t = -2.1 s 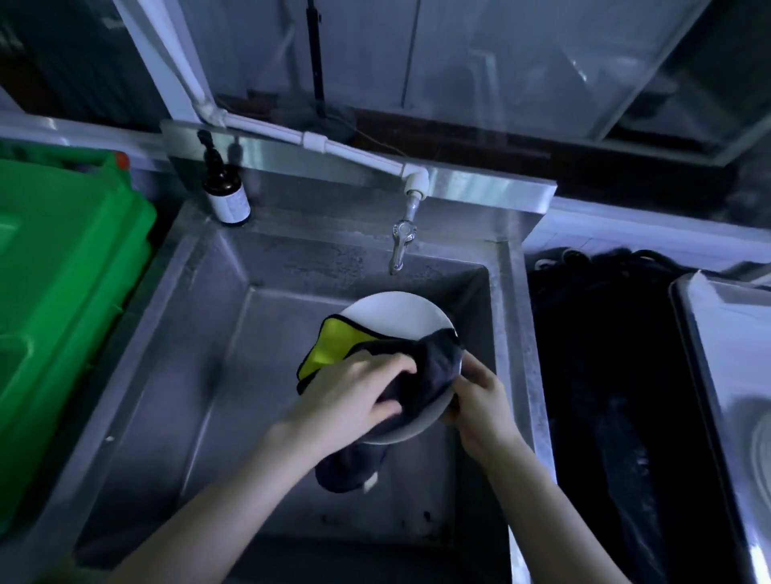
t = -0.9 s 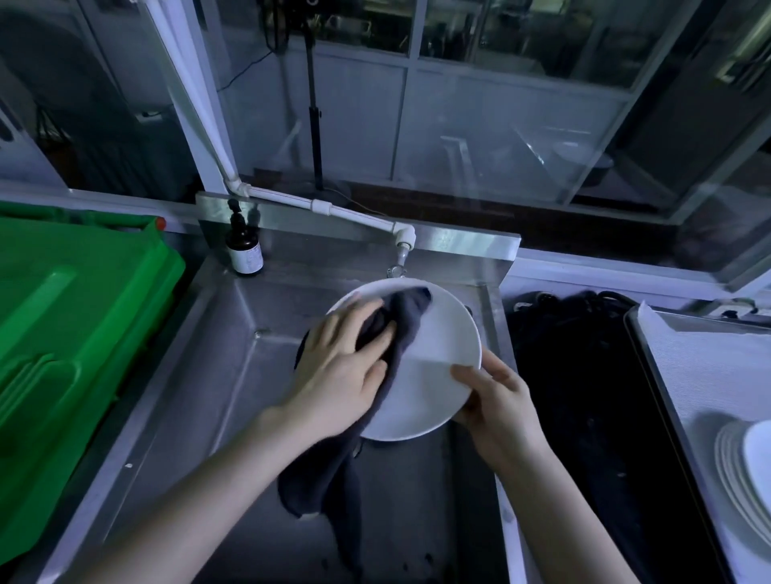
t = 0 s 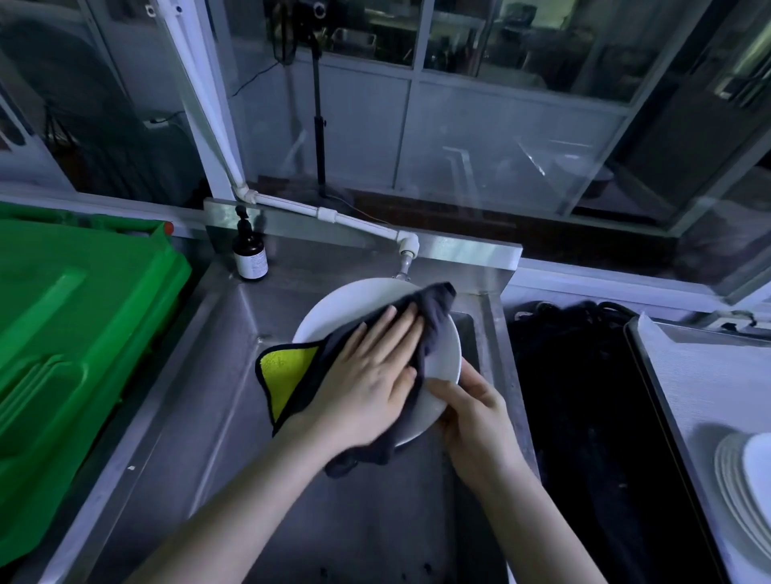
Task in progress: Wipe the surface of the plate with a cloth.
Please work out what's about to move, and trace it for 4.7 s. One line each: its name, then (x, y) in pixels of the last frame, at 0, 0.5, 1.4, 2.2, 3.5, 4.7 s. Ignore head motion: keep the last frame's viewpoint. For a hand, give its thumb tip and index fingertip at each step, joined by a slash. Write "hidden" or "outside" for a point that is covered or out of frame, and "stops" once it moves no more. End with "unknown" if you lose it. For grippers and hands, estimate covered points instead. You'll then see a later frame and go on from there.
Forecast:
white round plate: (377, 361) (374, 360) (369, 393) (426, 370) (486, 346) (480, 303)
dark gray and yellow cloth: (352, 376) (370, 379) (320, 413) (346, 394) (384, 381) (424, 413)
left hand: (407, 365)/(416, 317) (410, 392)/(422, 340) (393, 321)/(391, 282) (373, 313)/(362, 302) (416, 272)/(405, 278) (398, 283)/(393, 286)
right hand: (424, 384)/(418, 349) (428, 379)/(419, 345) (425, 379)/(412, 338) (469, 314)/(465, 335) (522, 255)/(563, 297) (583, 272)/(576, 325)

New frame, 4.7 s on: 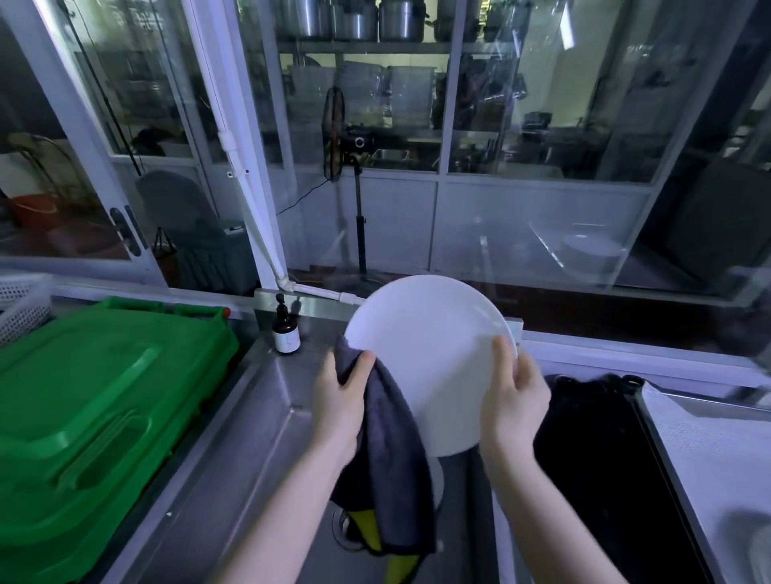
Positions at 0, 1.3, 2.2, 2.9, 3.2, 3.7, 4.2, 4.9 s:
white round plate: (428, 365) (432, 360) (416, 373) (423, 370) (437, 406) (423, 377) (437, 412) (431, 413)
dark gray and yellow cloth: (385, 458) (406, 462) (389, 450) (389, 445) (360, 423) (395, 463) (353, 424) (344, 425)
left hand: (367, 350)/(365, 352) (367, 352)/(367, 357) (353, 356)/(356, 359) (354, 340)/(357, 345) (402, 341)/(392, 339) (358, 362)/(362, 369) (397, 345)/(398, 336) (395, 349)/(390, 346)
right hand: (506, 339)/(501, 382) (498, 327)/(504, 373) (477, 343)/(478, 385) (483, 333)/(481, 372) (440, 335)/(462, 354) (493, 346)/(482, 370) (428, 339)/(453, 363) (428, 346)/(450, 373)

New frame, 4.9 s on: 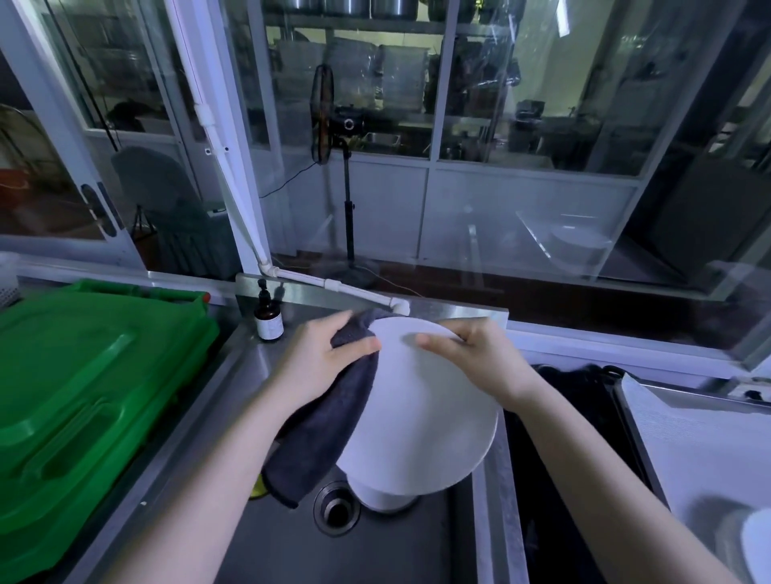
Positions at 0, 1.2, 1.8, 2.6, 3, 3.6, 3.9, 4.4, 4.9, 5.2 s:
white round plate: (412, 405) (376, 357) (404, 367) (402, 347) (413, 368) (418, 339) (432, 334) (396, 366) (419, 356) (426, 359)
dark gray and yellow cloth: (323, 415) (351, 406) (361, 415) (387, 385) (378, 414) (383, 384) (407, 398) (405, 412) (388, 404) (388, 424)
left hand: (377, 338)/(372, 336) (333, 313)/(348, 326) (391, 344)/(376, 300) (439, 360)/(441, 308) (395, 301)/(402, 278) (440, 386)/(443, 344) (424, 381)/(432, 335) (447, 317)/(456, 291) (423, 357)/(424, 314) (398, 348)/(395, 307)
right hand: (411, 336)/(432, 364) (382, 393)/(386, 405) (447, 333)/(418, 353) (460, 327)/(429, 332) (473, 330)/(441, 349) (491, 321)/(464, 330) (506, 316)/(465, 326) (457, 331)/(427, 345) (474, 321)/(445, 343) (487, 319)/(456, 340)

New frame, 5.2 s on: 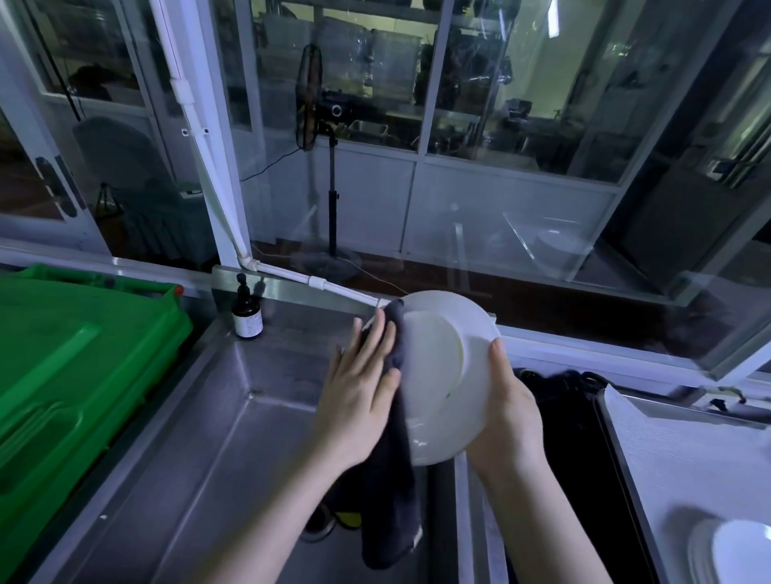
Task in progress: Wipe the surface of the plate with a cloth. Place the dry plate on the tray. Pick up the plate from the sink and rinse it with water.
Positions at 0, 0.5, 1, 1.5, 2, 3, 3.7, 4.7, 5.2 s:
white round plate: (424, 378) (405, 395) (413, 391) (474, 421) (683, 517) outside outside stops
dark gray and yellow cloth: (381, 446) (344, 456) (332, 426) (411, 486) outside outside outside (364, 458) (338, 429)
left hand: (393, 363)/(391, 319) (364, 348)/(367, 320) (347, 363)/(352, 356) (437, 414)/(434, 415) (663, 517)/(669, 484) outside/(742, 564) (746, 582)/(727, 534) (366, 456)/(337, 394) (342, 415)/(341, 417)
right hand: (491, 339)/(454, 356) (462, 355)/(429, 376) (422, 366)/(443, 424) (459, 456)/(460, 427) outside outside outside (375, 424)/(370, 427) (337, 450)/(319, 440)

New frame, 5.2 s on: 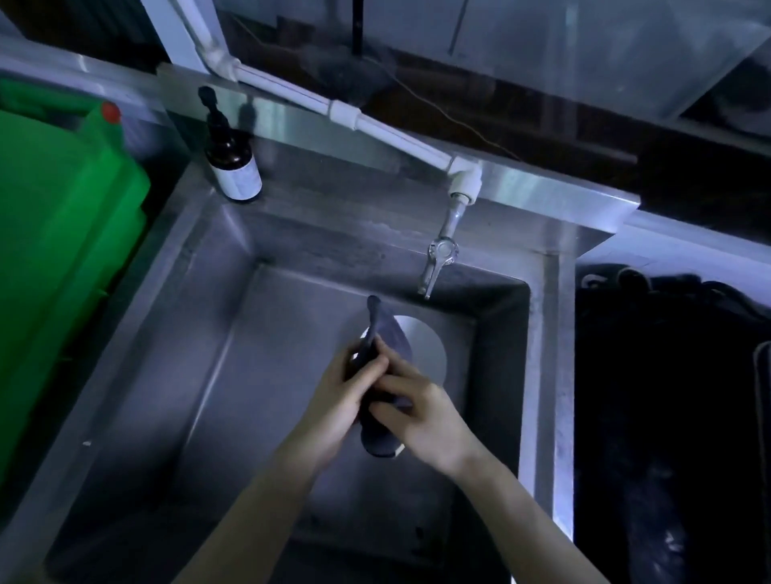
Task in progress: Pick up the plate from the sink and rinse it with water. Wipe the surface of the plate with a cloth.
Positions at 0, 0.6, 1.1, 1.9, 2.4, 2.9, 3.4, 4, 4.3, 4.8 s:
dark gray and yellow cloth: (383, 376) (364, 350) (388, 344) (373, 354) (382, 393) (433, 462) (527, 563) (535, 583) outside outside
white round plate: (417, 353) (417, 353) (407, 362) (400, 367) (419, 409) (466, 489) (576, 519) (610, 540) (680, 485) outside
left hand: (388, 357)/(386, 351) (358, 339)/(358, 322) (402, 335)/(415, 329) (359, 350)/(365, 331) (438, 464)/(449, 406) (540, 512)/(591, 421) (693, 552)/(744, 426) (698, 569)/(760, 461) outside/(705, 504) (761, 554)/outside
right hand: (381, 407)/(356, 394) (428, 369)/(442, 345) (430, 361)/(441, 356) (435, 373)/(435, 337) (463, 455)/(458, 390) outside/(571, 475) outside/(732, 574) outside outside outside

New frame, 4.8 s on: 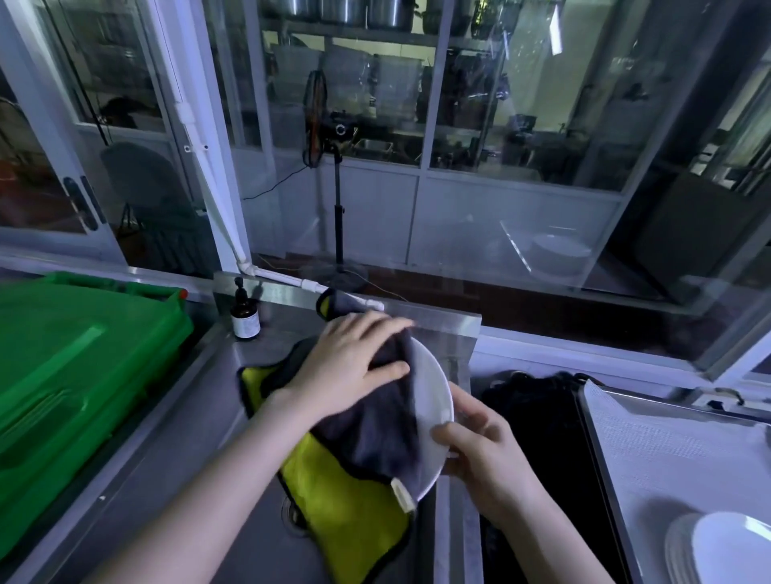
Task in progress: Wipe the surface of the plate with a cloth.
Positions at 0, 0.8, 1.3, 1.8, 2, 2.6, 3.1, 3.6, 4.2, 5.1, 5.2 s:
dark gray and yellow cloth: (347, 434) (355, 440) (350, 442) (326, 430) (335, 438) (342, 445) (346, 443) (326, 419) (358, 477) (366, 453) (349, 442)
white round plate: (383, 415) (396, 418) (400, 412) (398, 421) (400, 433) (397, 420) (398, 416) (402, 399) (380, 400) (395, 383) (395, 391)
left hand: (407, 365)/(408, 322) (365, 362)/(353, 352) (361, 356)/(353, 354) (363, 358)/(363, 331) (367, 369)/(374, 329) (354, 360)/(354, 328) (351, 356)/(346, 352) (353, 345)/(342, 355) (314, 383)/(320, 396) (326, 363)/(333, 376) (331, 357)/(334, 368)
right hand: (433, 441)/(410, 381) (428, 351)/(425, 377) (434, 342)/(429, 372) (413, 353)/(415, 351) (413, 351)/(415, 366) (441, 346)/(429, 355) (442, 340)/(432, 356) (423, 344)/(427, 345) (446, 382)/(431, 409) (450, 368)/(438, 379) (440, 362)/(440, 370)

